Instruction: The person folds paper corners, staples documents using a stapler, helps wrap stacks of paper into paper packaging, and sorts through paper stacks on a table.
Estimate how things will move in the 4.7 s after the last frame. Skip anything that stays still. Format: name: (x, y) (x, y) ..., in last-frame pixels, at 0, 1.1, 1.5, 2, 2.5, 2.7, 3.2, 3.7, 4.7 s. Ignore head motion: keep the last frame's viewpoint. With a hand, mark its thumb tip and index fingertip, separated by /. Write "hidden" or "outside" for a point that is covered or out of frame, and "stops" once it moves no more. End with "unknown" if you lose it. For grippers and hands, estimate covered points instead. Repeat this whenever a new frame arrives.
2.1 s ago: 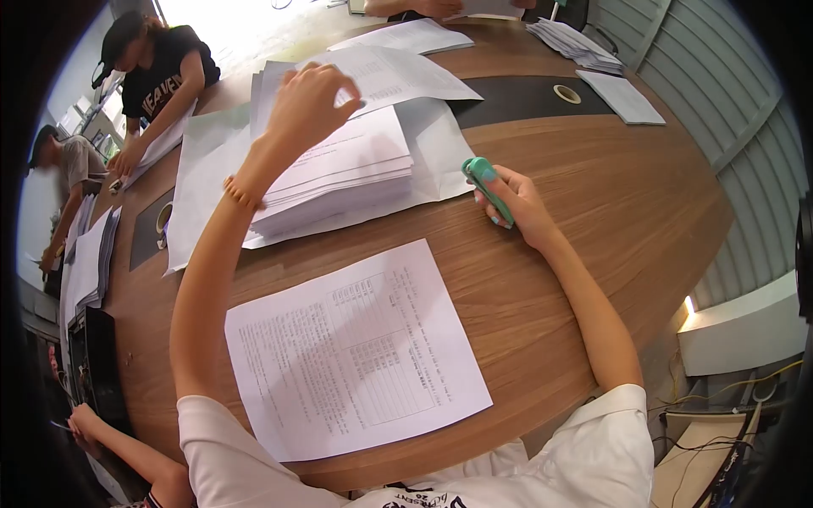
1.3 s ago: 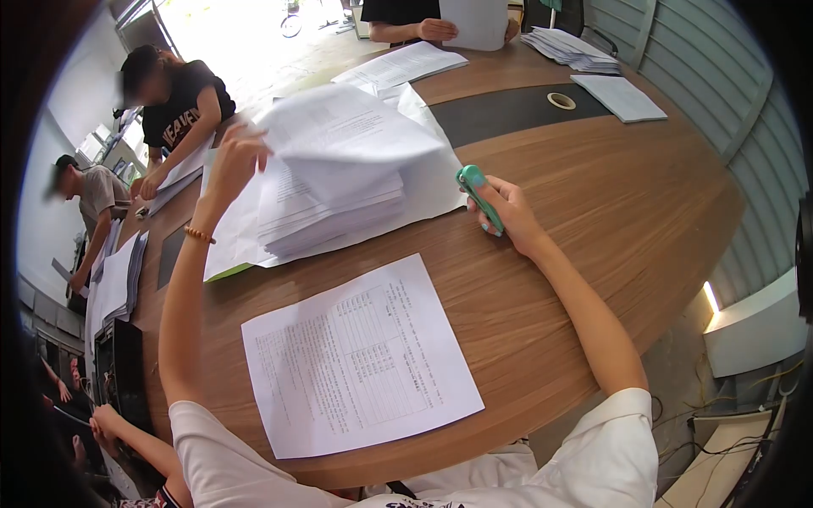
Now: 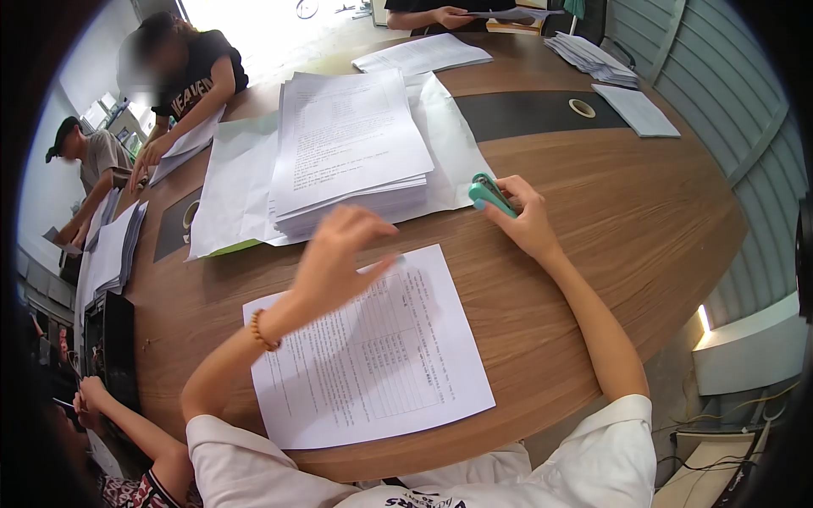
left hand: (389, 266)/(389, 234) (400, 295)/(407, 255) (398, 297)/(407, 258) (398, 300)/(407, 258) (394, 302)/(407, 278) (398, 297)/(406, 259) (388, 301)/(392, 298) (391, 296)/(392, 284) (391, 299)/(401, 286)
right hand: (479, 205)/(489, 188) (450, 293)/(450, 242) (447, 294)/(455, 257) (446, 302)/(446, 257) (442, 311)/(442, 257) (442, 313)/(442, 266) (450, 306)/(441, 266) (446, 308)/(436, 258) (443, 307)/(433, 262)

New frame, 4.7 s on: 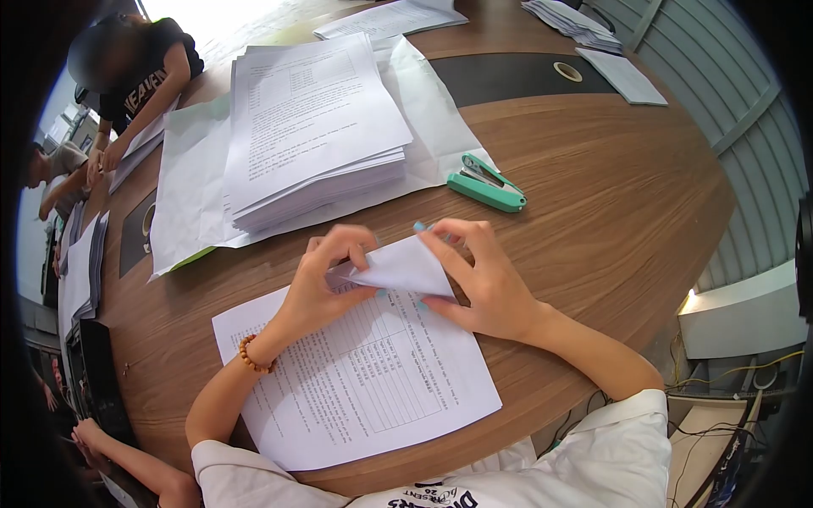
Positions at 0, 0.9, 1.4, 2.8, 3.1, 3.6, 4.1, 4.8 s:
left hand: (373, 298)/(383, 283) (374, 293)/(388, 278) (375, 302)/(388, 291) (372, 290)/(390, 269) (372, 293)/(373, 230) (368, 299)/(366, 295) (369, 298)/(367, 294) (372, 280)/(378, 251)
right hand: (434, 302)/(419, 253) (433, 306)/(413, 259) (437, 303)/(428, 257) (435, 297)/(423, 261) (435, 292)/(425, 272) (440, 295)/(429, 268) (438, 283)/(422, 264) (430, 297)/(424, 259)

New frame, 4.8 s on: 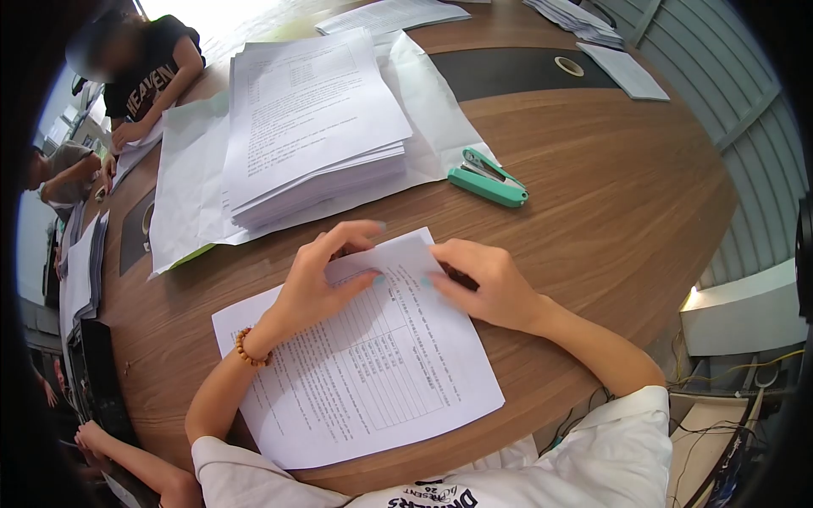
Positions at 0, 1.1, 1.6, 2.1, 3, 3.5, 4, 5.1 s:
green stapler: (488, 182) (488, 182) (488, 182) (488, 182) (496, 160) (457, 259) (449, 261) (523, 170)
printed paper document: (358, 356) (356, 357) (356, 358) (355, 359) (354, 358) (355, 358) (355, 358) (348, 371)
left hand: (372, 276)/(378, 247) (382, 264)/(406, 234) (381, 264)/(402, 228) (380, 268)/(405, 231) (380, 264)/(399, 237) (384, 269)/(399, 253) (384, 269)/(399, 255) (335, 296)/(351, 268)
right hand: (431, 293)/(424, 255) (441, 260)/(430, 224) (441, 260)/(434, 226) (439, 268)/(430, 230) (478, 184)/(495, 150) (451, 286)/(457, 244) (439, 284)/(458, 251) (520, 152)/(505, 158)

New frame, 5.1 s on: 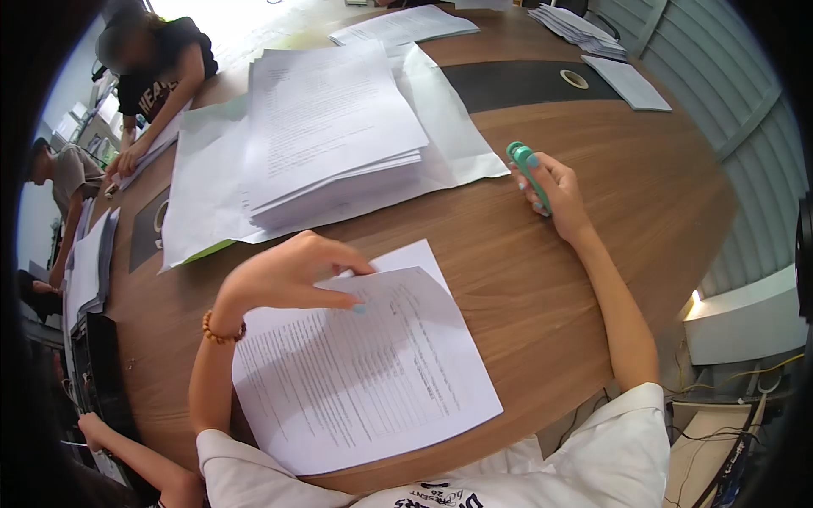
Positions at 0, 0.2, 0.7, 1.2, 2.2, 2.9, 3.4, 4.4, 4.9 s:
printed paper document: (362, 368) (343, 347) (298, 126) (322, 119) stops
printed paper document: (413, 257) (413, 257) (413, 257) (413, 257) (383, 330) stops
left hand: (353, 293)/(369, 268) (290, 270)/(307, 264) (232, 96)/(235, 93) (233, 83)/(214, 76) (392, 289)/(380, 228) (367, 283)/(372, 283) (369, 280)/(373, 257) (361, 285)/(391, 282) (365, 279)/(383, 276)
right hand: (528, 161)/(514, 167) (533, 152)/(518, 166) (530, 153)/(522, 169) (508, 172)/(516, 162) (453, 276)/(450, 239) (456, 257)/(454, 225) (468, 238)/(462, 203) (447, 232)/(440, 212) (457, 234)/(447, 200)

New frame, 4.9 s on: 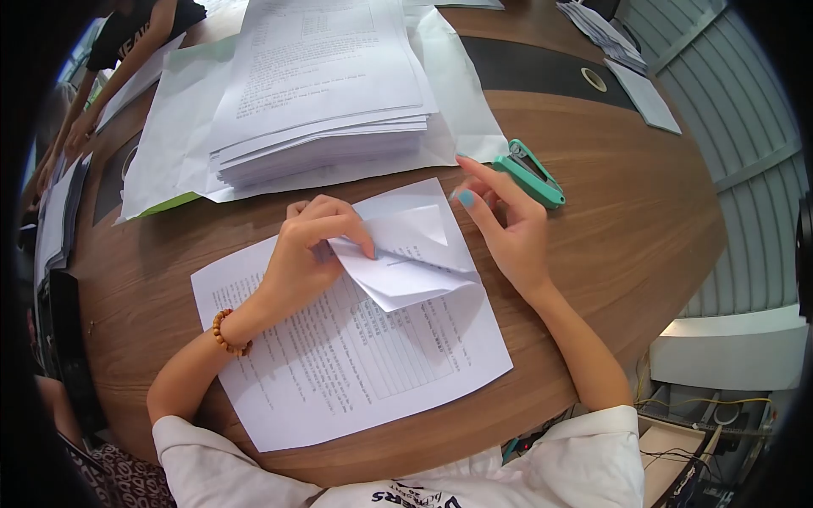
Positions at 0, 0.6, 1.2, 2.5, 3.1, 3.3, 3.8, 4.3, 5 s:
left hand: (341, 258)/(362, 258) (338, 261)/(356, 263) (346, 268)/(371, 264) (361, 269)/(375, 273) (359, 266)/(370, 272) (350, 267)/(360, 269) (384, 205)/(409, 165) (393, 200)/(416, 171) (401, 202)/(424, 180)
right hand: (454, 221)/(450, 181) (440, 213)/(434, 200) (449, 215)/(445, 190) (442, 255)/(431, 201) (428, 249)/(421, 202) (428, 274)/(431, 184) (437, 228)/(431, 195) (449, 219)/(449, 182) (449, 216)/(446, 180)

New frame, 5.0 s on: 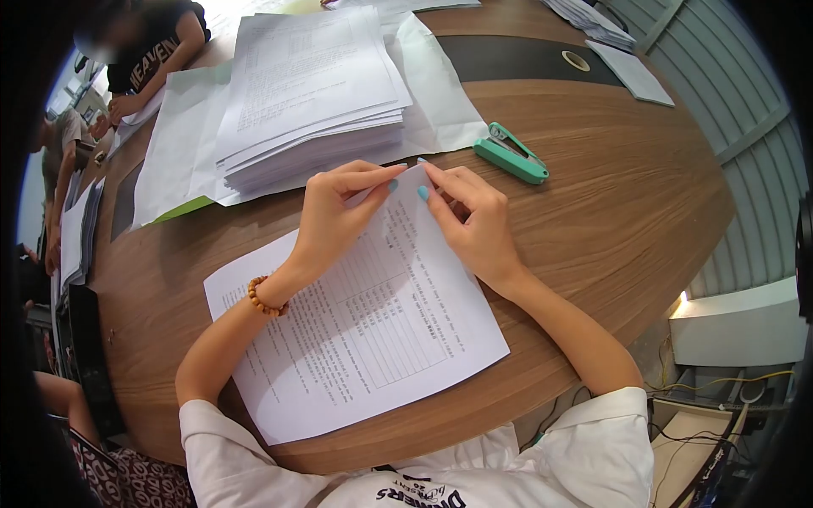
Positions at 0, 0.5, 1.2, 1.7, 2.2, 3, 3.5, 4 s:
green stapler: (511, 156) (511, 156) (504, 151) (481, 202) (464, 209) (460, 207) (456, 207) (506, 168)
left hand: (385, 188)/(403, 166) (388, 190)/(404, 168) (392, 192)/(400, 173) (398, 205)/(410, 191) (402, 206)/(413, 193) (413, 231)/(420, 195) (417, 228)/(421, 203) (416, 231)/(412, 165)
right hand: (429, 195)/(422, 163) (430, 192)/(424, 174) (506, 139)/(529, 113) (469, 230)/(466, 182) (451, 230)/(457, 194) (444, 224)/(461, 198) (441, 228)/(461, 200) (486, 187)/(509, 158)

